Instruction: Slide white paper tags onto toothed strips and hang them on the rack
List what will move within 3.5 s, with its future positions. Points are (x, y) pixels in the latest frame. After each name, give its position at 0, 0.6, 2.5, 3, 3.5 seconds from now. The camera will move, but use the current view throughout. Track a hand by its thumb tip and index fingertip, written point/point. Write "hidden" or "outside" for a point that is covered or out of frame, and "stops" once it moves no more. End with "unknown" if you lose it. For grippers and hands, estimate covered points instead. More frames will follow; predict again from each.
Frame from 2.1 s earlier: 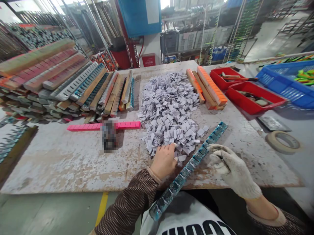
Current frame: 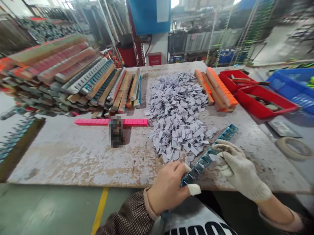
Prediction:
blue toothed strip: (197, 170) (195, 172) (203, 167) (203, 167) (197, 170)
white paper tag: (213, 157) (206, 158) hidden hidden hidden
white paper tag: hidden hidden (211, 172) (211, 174) (217, 156)
left hand: (198, 187)/(190, 176) (192, 193)/(191, 179) (211, 183)/(196, 187) (204, 182)/(197, 185) (198, 186)/(191, 170)
right hand: (216, 159)/(216, 162) (207, 157)/(203, 157) unknown

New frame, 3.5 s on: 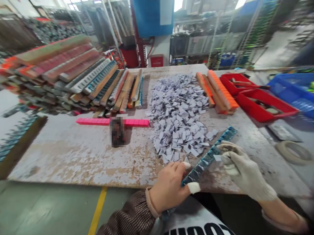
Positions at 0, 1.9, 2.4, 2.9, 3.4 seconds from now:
blue toothed strip: (197, 172) (198, 174) (198, 174) (198, 174) (192, 177)
white paper tag: hidden (205, 172) (216, 179) (208, 181) (209, 158)
left hand: (198, 187)/(191, 171) (201, 178)/(191, 181) (209, 190)/(200, 192) (210, 195)/(199, 188) (190, 188)/(186, 180)

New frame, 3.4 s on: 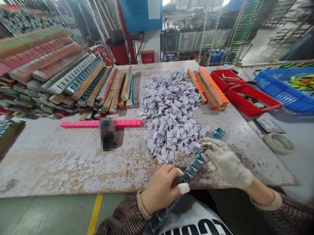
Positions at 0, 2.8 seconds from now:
blue toothed strip: (186, 177) (193, 174)
left hand: (186, 187)/(182, 179) (204, 192)/(195, 194)
right hand: (205, 153)/(204, 155) (197, 173)/(196, 162)

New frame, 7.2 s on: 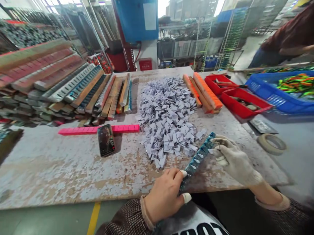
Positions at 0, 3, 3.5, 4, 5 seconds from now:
white paper tag: hidden hidden (190, 176) (215, 149) (208, 146)
left hand: (187, 198)/(186, 177) (202, 199)/(191, 203) (190, 185)/(185, 189) (188, 198)/(186, 177) (178, 195)/(185, 181)

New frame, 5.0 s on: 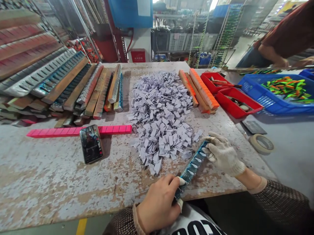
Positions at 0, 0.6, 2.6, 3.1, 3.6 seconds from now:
blue toothed strip: (184, 181) (182, 187) (191, 177) (191, 177) (187, 176)
left hand: (175, 206)/(182, 189) (178, 209)/(182, 188) (196, 187)/(187, 195) (200, 191)/(192, 198) (185, 196)/(188, 179)
right hand: (205, 149)/(206, 151) (196, 137)/(194, 134) unknown

